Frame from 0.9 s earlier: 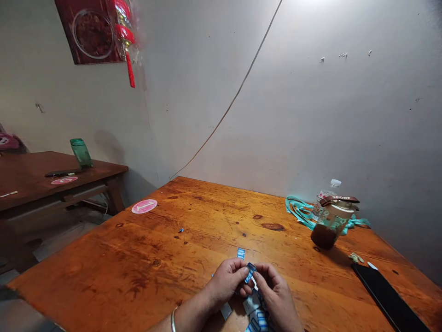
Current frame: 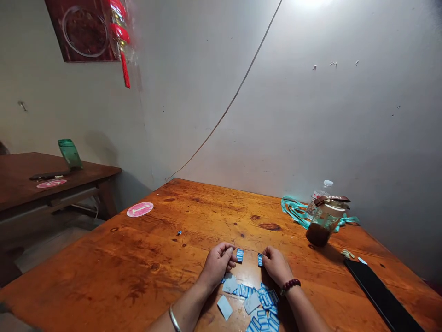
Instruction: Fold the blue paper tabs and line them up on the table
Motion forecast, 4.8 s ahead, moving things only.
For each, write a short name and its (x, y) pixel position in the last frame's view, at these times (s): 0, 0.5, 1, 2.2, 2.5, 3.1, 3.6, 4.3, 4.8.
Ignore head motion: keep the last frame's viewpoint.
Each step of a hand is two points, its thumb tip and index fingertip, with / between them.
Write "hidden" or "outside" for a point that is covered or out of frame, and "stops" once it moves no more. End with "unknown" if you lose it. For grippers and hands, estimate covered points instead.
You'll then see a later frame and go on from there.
pile of blue paper tabs: (258, 302) (258, 302) (268, 328) (267, 324) stops
left hand: (235, 248)/(236, 250) (231, 254)/(233, 258) (260, 300)/(261, 303) (257, 273)/(255, 275) (254, 274)/(252, 275) (256, 281)/(258, 283) (255, 280)/(258, 287) (252, 269)/(254, 272) (250, 263)/(251, 265)
right hand: (267, 258)/(265, 260) (274, 257)/(271, 254) (279, 299)/(278, 297) (279, 272)/(277, 277) (282, 299)/(276, 293) (278, 283)/(281, 290) (276, 288)/(273, 289) (271, 279)/(269, 280) (272, 296)/(268, 296)

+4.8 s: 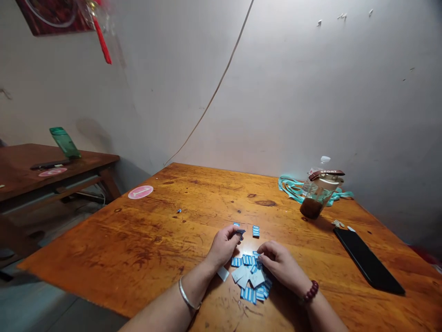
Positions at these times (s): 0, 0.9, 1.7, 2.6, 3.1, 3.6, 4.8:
blue striped paper tab: (240, 231) (247, 240) (250, 241) (244, 235) (247, 240) (251, 244) (243, 235)
left hand: (242, 232)/(244, 234) (251, 241)/(249, 243) (252, 242)/(251, 245) (245, 235)/(244, 237) (248, 239)/(248, 242) (252, 243)/(252, 246) (245, 233)/(245, 235)
right hand: (262, 258)/(259, 258) (257, 245)/(260, 251) (257, 244)/(258, 252) (258, 283)/(261, 278) (258, 250)/(259, 256) (257, 245)/(256, 264) (241, 287)/(239, 272)

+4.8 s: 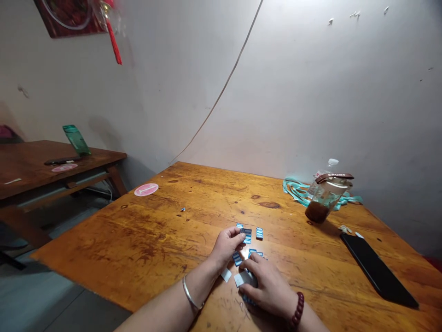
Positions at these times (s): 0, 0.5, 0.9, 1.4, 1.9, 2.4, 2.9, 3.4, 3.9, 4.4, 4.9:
blue striped paper tab: (247, 236) (247, 236) (252, 243) (255, 248) (255, 245) (256, 245) (255, 246) stops
left hand: (248, 234)/(248, 236) (248, 235)/(248, 237) (254, 242)/(252, 245) (257, 247)/(255, 249) (255, 244)/(253, 246) (255, 243)/(255, 247) (256, 246)/(255, 249) (257, 246)/(259, 251) (252, 238)/(261, 242) (254, 239)/(261, 247) (254, 243)/(257, 248)
right hand: (244, 289)/(241, 273) (250, 258)/(247, 266) (263, 242)/(264, 253) (259, 246)/(258, 245) (262, 246)/(262, 251) (262, 245)/(261, 249) (261, 244)/(263, 250) (261, 245)/(262, 249) (261, 244)/(258, 246) (261, 246)/(258, 249) (258, 248)/(253, 241)

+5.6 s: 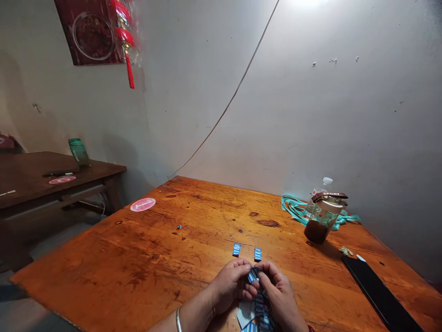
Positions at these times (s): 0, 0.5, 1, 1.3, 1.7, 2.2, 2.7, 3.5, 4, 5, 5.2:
blue striped paper tab: (253, 275) (255, 270) (255, 268) (253, 266) (255, 266) (258, 269) (261, 270) (281, 262) stops
left hand: (252, 264)/(254, 271) (257, 266)/(257, 274) (255, 268)/(259, 270) (251, 266)/(255, 266) (249, 264)/(255, 265) (254, 267)/(257, 265) (253, 267)/(254, 269) (232, 243)/(233, 241) (237, 251)/(241, 248) (236, 285)/(241, 275) (236, 281)/(241, 271)
right hand: (258, 271)/(254, 272) (258, 271)/(254, 261) (262, 271)/(257, 269) (263, 276)/(258, 276) (264, 275)/(260, 267) (266, 265)/(265, 272) (270, 265)/(270, 269) (283, 256)/(281, 259) (263, 270)/(260, 264) (261, 284)/(260, 282) (261, 282)/(261, 280)

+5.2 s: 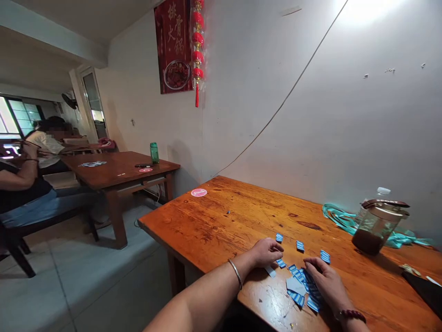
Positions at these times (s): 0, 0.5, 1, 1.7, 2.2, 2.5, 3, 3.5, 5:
blue striped paper tab: (280, 263) (280, 263) (280, 263) (278, 263) (277, 259) (278, 256) (276, 245) (274, 239) (292, 257)
left hand: (281, 255)/(284, 251) (280, 250)/(283, 254) (279, 250)/(284, 252) (287, 278)/(285, 265) (281, 265)/(282, 264) (279, 261)/(281, 260) (273, 249)/(278, 248) (275, 241)/(281, 241) (293, 254)/(292, 255)
right hand: (305, 262)/(304, 263) (305, 261)/(305, 262) (317, 259)/(314, 259) (301, 278)/(300, 277) (308, 270)/(306, 267) (310, 268)/(307, 267) (312, 271)/(310, 260) (313, 265)/(308, 263) (297, 256)/(300, 262)

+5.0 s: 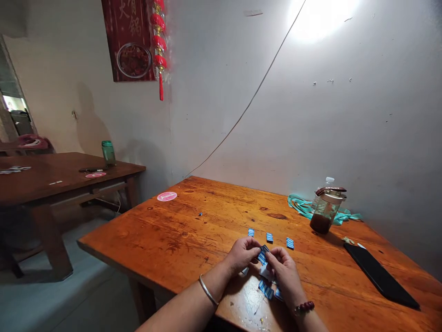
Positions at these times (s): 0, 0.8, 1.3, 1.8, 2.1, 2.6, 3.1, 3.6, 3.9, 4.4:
blue striped paper tab: (262, 253) (234, 226) (245, 236) (254, 247) (252, 244) (249, 241) (250, 243) (250, 244) (249, 243) (255, 247)
left hand: (263, 250)/(262, 251) (236, 223)/(235, 224) (246, 234)/(246, 235) (256, 244)/(256, 246) (254, 241)/(253, 244) (250, 237)/(249, 241) (251, 240)/(250, 243) (252, 240)/(251, 243) (252, 240)/(251, 244) (256, 244)/(255, 247)
right hand: (266, 251)/(269, 256) (245, 268)/(245, 263) (259, 242)/(257, 247) (256, 243)/(259, 250) (261, 242)/(261, 246) (270, 258)/(270, 259) (275, 255)/(274, 254) (270, 269)/(270, 271) (268, 274)/(270, 274) (272, 258)/(269, 262)

